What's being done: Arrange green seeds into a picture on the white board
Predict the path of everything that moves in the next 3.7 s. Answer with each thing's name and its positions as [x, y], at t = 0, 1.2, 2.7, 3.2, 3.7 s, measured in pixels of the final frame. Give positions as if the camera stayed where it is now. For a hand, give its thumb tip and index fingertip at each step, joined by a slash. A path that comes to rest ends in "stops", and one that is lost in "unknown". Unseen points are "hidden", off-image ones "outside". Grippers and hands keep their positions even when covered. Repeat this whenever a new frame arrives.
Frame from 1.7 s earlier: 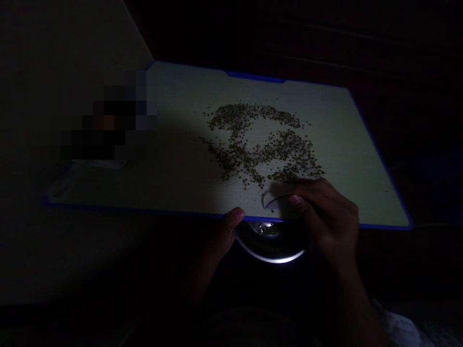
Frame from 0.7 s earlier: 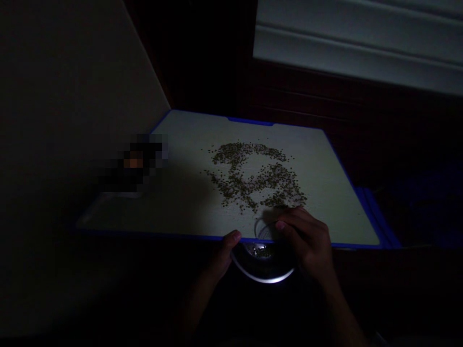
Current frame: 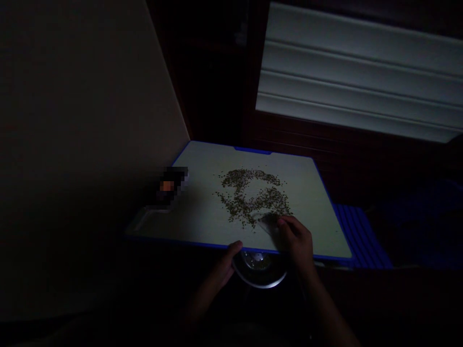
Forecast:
small clear plastic scoop: [270, 225] [264, 224] [262, 233] stops
right hand: [280, 222]/[278, 221] [274, 229]/[270, 223] [270, 237]/[266, 233] stops

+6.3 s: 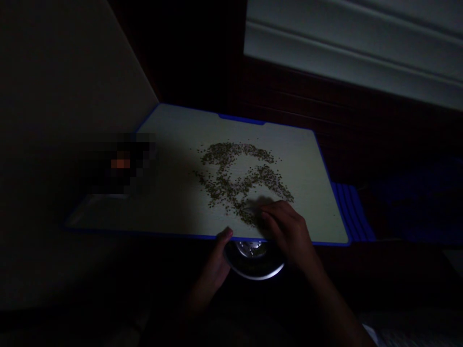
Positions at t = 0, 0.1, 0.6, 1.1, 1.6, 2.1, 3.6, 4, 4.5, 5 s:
small clear plastic scoop: [255, 209] [260, 204] [260, 208] [271, 201] [272, 199] [283, 205] [286, 221] [286, 222] [285, 223] [283, 225]
right hand: [267, 216]/[258, 211] [275, 212]/[267, 206] [267, 210]/[263, 203] [282, 201]/[279, 197] [285, 201]/[283, 198] [302, 214]/[306, 205] [291, 230]/[288, 227] [291, 232]/[287, 228] [290, 235]/[286, 234] [288, 237]/[286, 236]

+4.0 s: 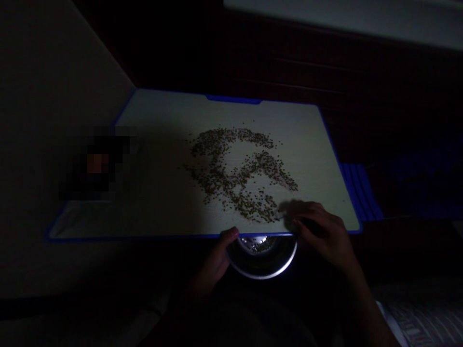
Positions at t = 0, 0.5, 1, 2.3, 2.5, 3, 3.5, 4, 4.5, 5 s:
small clear plastic scoop: [289, 213] [288, 215] [287, 217] [289, 214] [289, 214] [287, 215] [283, 218] [280, 220] [280, 221] [288, 214]
right hand: [295, 224]/[291, 220] [294, 227]/[291, 226] [292, 230]/[291, 229] [294, 225]/[290, 220] [293, 226]/[290, 222] [294, 228]/[290, 226] [291, 232]/[286, 230] [288, 233]/[283, 232] [289, 234]/[285, 234] [292, 228]/[289, 224]

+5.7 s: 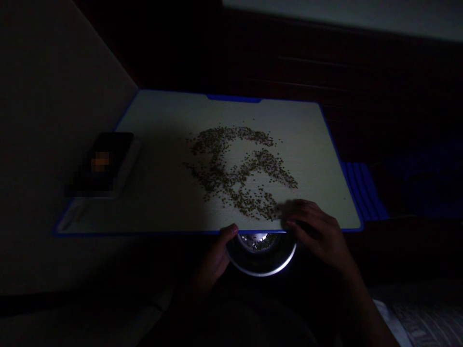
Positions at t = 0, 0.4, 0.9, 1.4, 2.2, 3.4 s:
right hand: [291, 225]/[285, 223] [290, 227]/[283, 224] [289, 231]/[284, 230] [288, 234]/[284, 232] [294, 222]/[289, 218] [292, 228]/[286, 224]

